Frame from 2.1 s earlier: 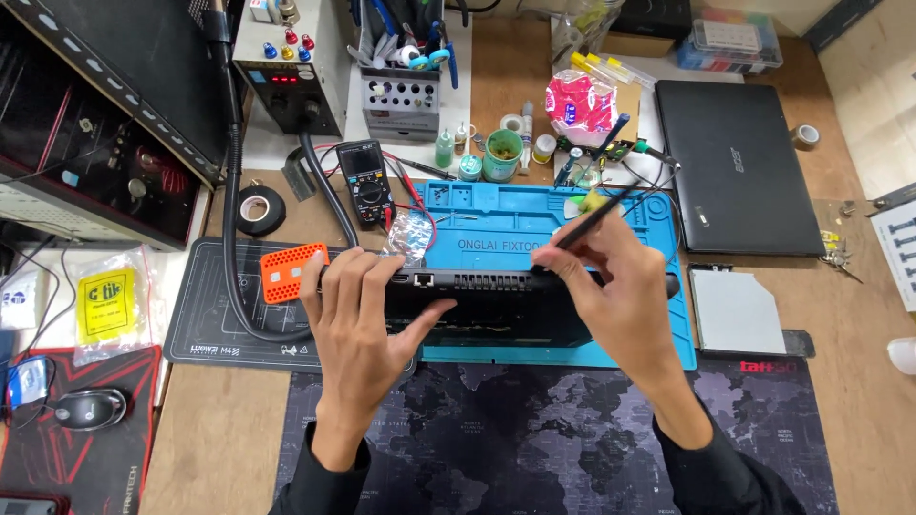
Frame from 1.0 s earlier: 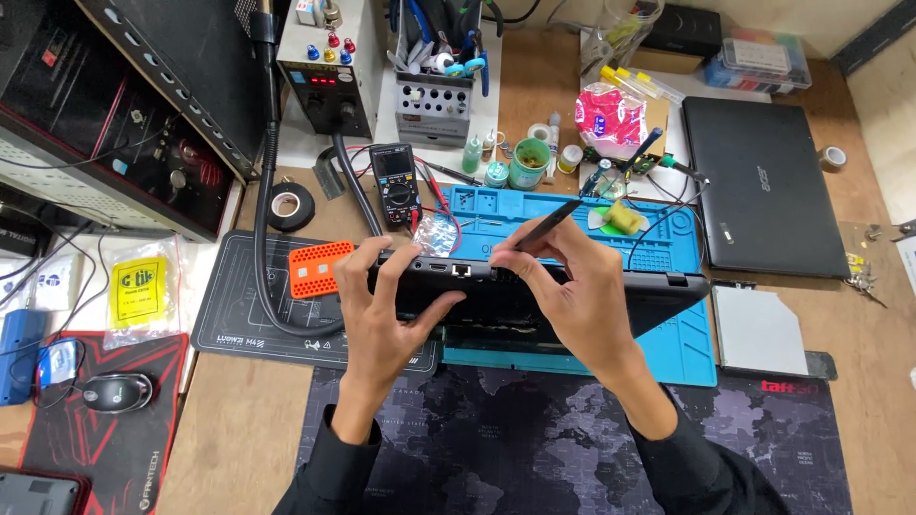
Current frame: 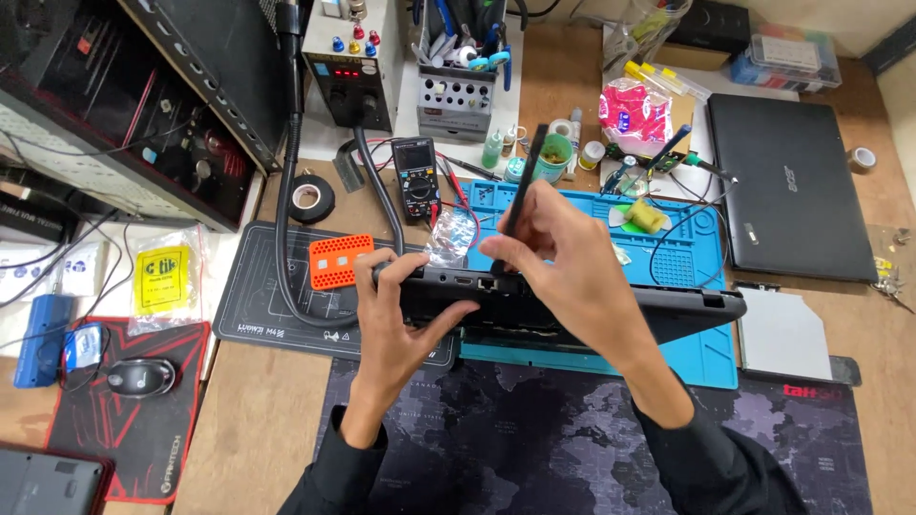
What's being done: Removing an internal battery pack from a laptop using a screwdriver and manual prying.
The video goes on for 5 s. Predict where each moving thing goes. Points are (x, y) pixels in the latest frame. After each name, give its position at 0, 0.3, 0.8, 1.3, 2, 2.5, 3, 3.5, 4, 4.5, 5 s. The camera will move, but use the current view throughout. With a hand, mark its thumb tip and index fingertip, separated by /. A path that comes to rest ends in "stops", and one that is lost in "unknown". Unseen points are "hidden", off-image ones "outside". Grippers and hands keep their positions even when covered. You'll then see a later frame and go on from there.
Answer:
black laptop with open underside compartments: (522, 312) (540, 309) (534, 308) (537, 307) (562, 315) (549, 318) (556, 314) (552, 302) (539, 277) (534, 310) (559, 370)
black plastic pry tool: (522, 190) (498, 231) (489, 235) (476, 236) (460, 243) (438, 192) (530, 216) (776, 291) (722, 286) (734, 289) (786, 331)
left hand: (468, 302)/(422, 254) (465, 300)/(400, 246) (460, 302)/(396, 250) (459, 301)/(395, 250) (455, 310)/(397, 262) (457, 318)/(400, 272) (451, 306)/(399, 256) (450, 284)/(396, 228) (430, 284)/(391, 228) (418, 291)/(387, 234) (439, 317)/(421, 269)
right hand: (486, 242)/(500, 231) (455, 252)/(463, 245) (454, 254)/(457, 249) (445, 254)/(453, 248) (429, 269)/(440, 255) (412, 245)/(425, 234) (474, 231)/(482, 227) (745, 310)/(708, 309) (661, 291)/(684, 315) (666, 298)/(702, 326) (683, 360)/(744, 382)

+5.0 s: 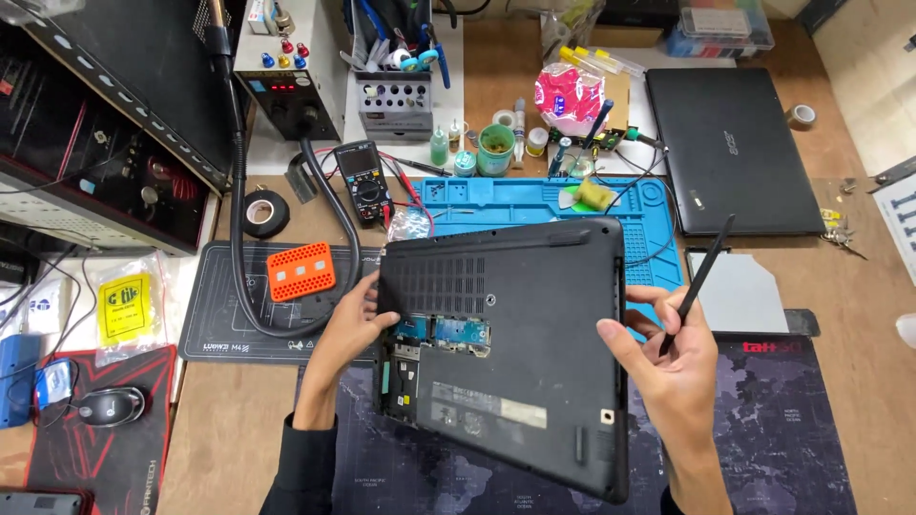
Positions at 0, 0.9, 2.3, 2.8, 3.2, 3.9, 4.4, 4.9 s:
black laptop with open underside compartments: (508, 351) (504, 344) (523, 313) (540, 308) (547, 305) (530, 309) (514, 293) (485, 277)
black plastic pry tool: (698, 283) (681, 264) (679, 301) (724, 318) (726, 328) (692, 321) (708, 302) (640, 315)
left hand: (397, 314)/(377, 270) (592, 259)/(579, 197) (630, 320)/(630, 311) (633, 332)/(618, 313) (641, 349)/(621, 314) (622, 358)/(599, 318) (607, 311)/(588, 276) (554, 266)/(538, 234)
right hand: (611, 323)/(667, 337) (658, 288)/(638, 311) (677, 323)/(663, 349) (687, 331)/(661, 322) (665, 331)/(666, 330) (643, 325)/(643, 328) (648, 301)/(638, 307) (555, 377)/(600, 349)

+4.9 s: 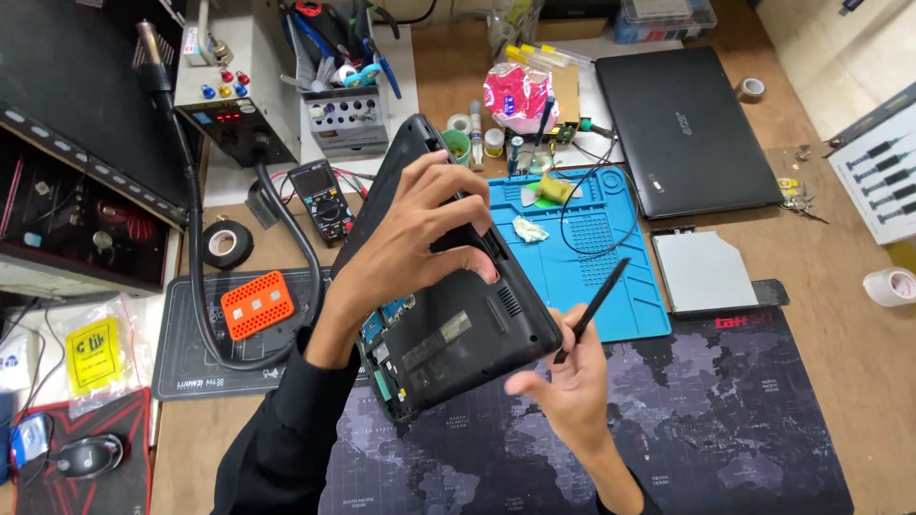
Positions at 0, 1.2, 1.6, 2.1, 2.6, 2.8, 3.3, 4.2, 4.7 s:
black laptop with open underside compartments: (437, 286) (395, 292) (400, 308) (403, 313) (404, 313) (404, 310) stops
black plastic pry tool: (595, 306) (600, 283) (669, 352) (534, 441) (540, 450) (539, 448) (584, 415) (560, 327) (540, 350)
left hand: (498, 269)/(482, 238) (440, 331)/(430, 338) (416, 355)/(429, 377) (441, 371)/(429, 393) (456, 375)/(428, 393) (456, 375)/(428, 393) (446, 358)/(429, 386) stops
right hand: (518, 378)/(562, 344) (527, 303)/(567, 326) (633, 359)/(604, 367) (527, 442)/(528, 448) (511, 412)/(518, 426) (518, 422)/(516, 423) (529, 379)/(514, 383) (521, 351)/(509, 346) (521, 360)/(502, 358)

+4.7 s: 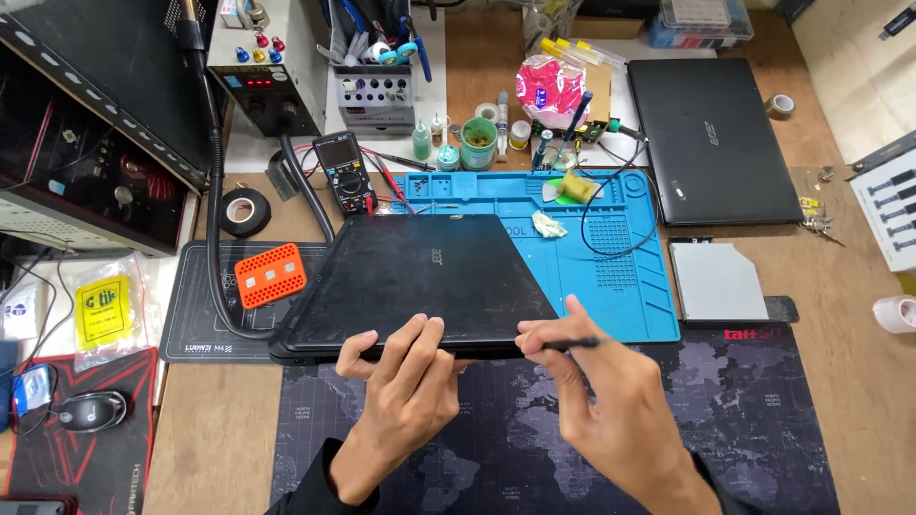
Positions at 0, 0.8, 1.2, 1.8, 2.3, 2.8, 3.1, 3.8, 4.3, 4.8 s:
black laptop with open underside compartments: (422, 288) (423, 281) (411, 282) (385, 279) (356, 284) (337, 280) (328, 272) (498, 276) (492, 280) (484, 278)
black plastic pry tool: (565, 343) (549, 440) (702, 392) (600, 350) (531, 324) (537, 229) (506, 210) (710, 304) (654, 329) (654, 327)
left hand: (462, 346)/(444, 369) (469, 339)/(444, 354) (451, 340)/(434, 349) (390, 334)/(363, 353) (310, 349)/(282, 370) (293, 350)/(270, 361) (252, 328)/(229, 350) (340, 304)/(328, 318) (318, 274)/(343, 281) (366, 287)/(328, 277)
right hand: (545, 351)/(526, 348) (517, 372)/(513, 378) (602, 353)/(607, 365) (539, 337)/(545, 344) (482, 328)/(483, 333) (519, 238)/(508, 232) (486, 228)/(481, 224) (660, 305)/(649, 304) (615, 323)/(607, 311) (638, 321)/(634, 307)

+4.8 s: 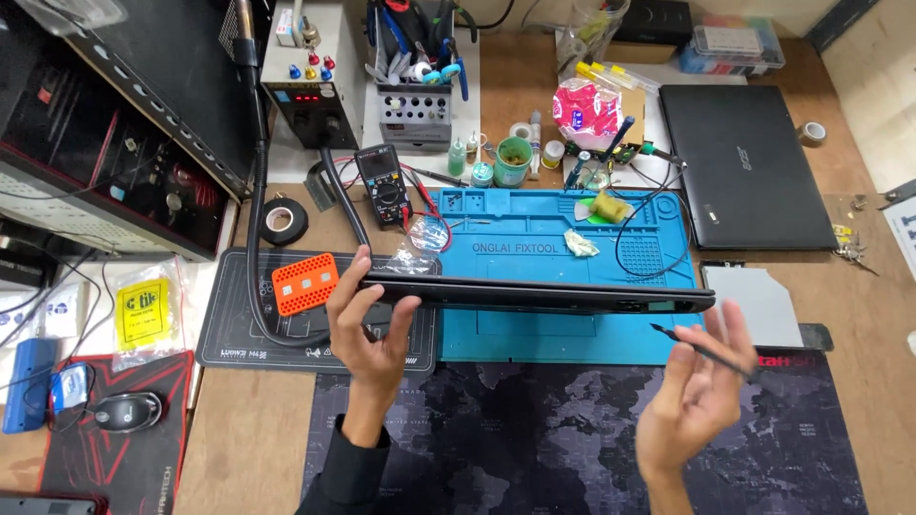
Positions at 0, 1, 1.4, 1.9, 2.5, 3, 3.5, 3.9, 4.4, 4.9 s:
black laptop with open underside compartments: (532, 296) (534, 311) (537, 310) (537, 299) (539, 300) (537, 298) (534, 306) (533, 302) (535, 309) (534, 315)
black plastic pry tool: (704, 352) (444, 317) (462, 323) (485, 329) (513, 312) (484, 392) (567, 309) (526, 354) (567, 268) (491, 366)
left hand: (414, 301)/(381, 290) (442, 316)/(381, 305) (441, 314)/(383, 304) (439, 305)/(379, 294) (444, 313)/(379, 293) (448, 312)/(379, 291) (447, 325)/(380, 292) (447, 320)/(380, 289) (446, 328)/(379, 296) (447, 334)/(378, 309)
right hand: (689, 346)/(682, 331) (435, 303)/(415, 309) (446, 306)/(421, 317) (454, 304)/(432, 308) (485, 300)/(470, 306) (472, 323)/(466, 325) (532, 311)/(516, 311) (519, 316)/(505, 316) (534, 293)/(521, 289) (521, 322)/(500, 333)

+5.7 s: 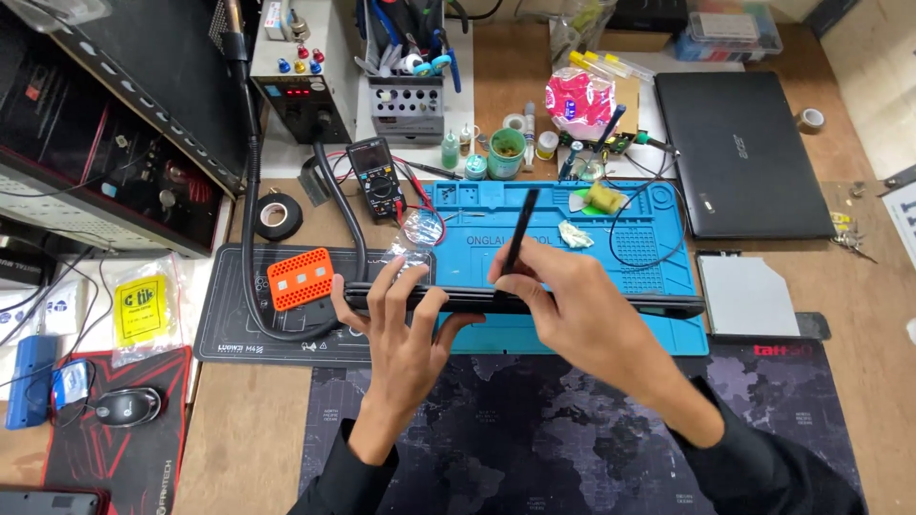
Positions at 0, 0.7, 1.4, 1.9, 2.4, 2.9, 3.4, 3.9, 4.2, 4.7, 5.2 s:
black laptop with open underside compartments: (515, 302) (520, 281) (520, 283) (520, 282) (520, 276) (524, 246) (516, 227) (509, 237) (496, 288) (494, 327) (491, 372)
black plastic pry tool: (518, 239) (612, 274) (563, 216) (553, 341) (684, 220) (712, 239) (685, 214) (672, 215) (666, 269) (642, 273) (593, 294)
left hand: (480, 312)/(447, 297) (486, 297)/(447, 282) (487, 296)/(449, 287) (483, 296)/(448, 288) (486, 289)/(448, 281) (483, 233)/(450, 213) (419, 200)/(361, 152) (416, 197)/(377, 158) (402, 237)/(363, 201) (410, 264)/(375, 239) (418, 309)/(379, 300)
right hand: (500, 279)/(494, 285) (573, 282)/(557, 276) (540, 258)/(534, 261) (539, 298)/(526, 293) (625, 235)/(617, 235) (690, 250)/(665, 249) (663, 231)/(643, 243) (646, 235)/(627, 251) (641, 288)/(625, 308) (623, 298)/(614, 318) (591, 320)/(584, 339)

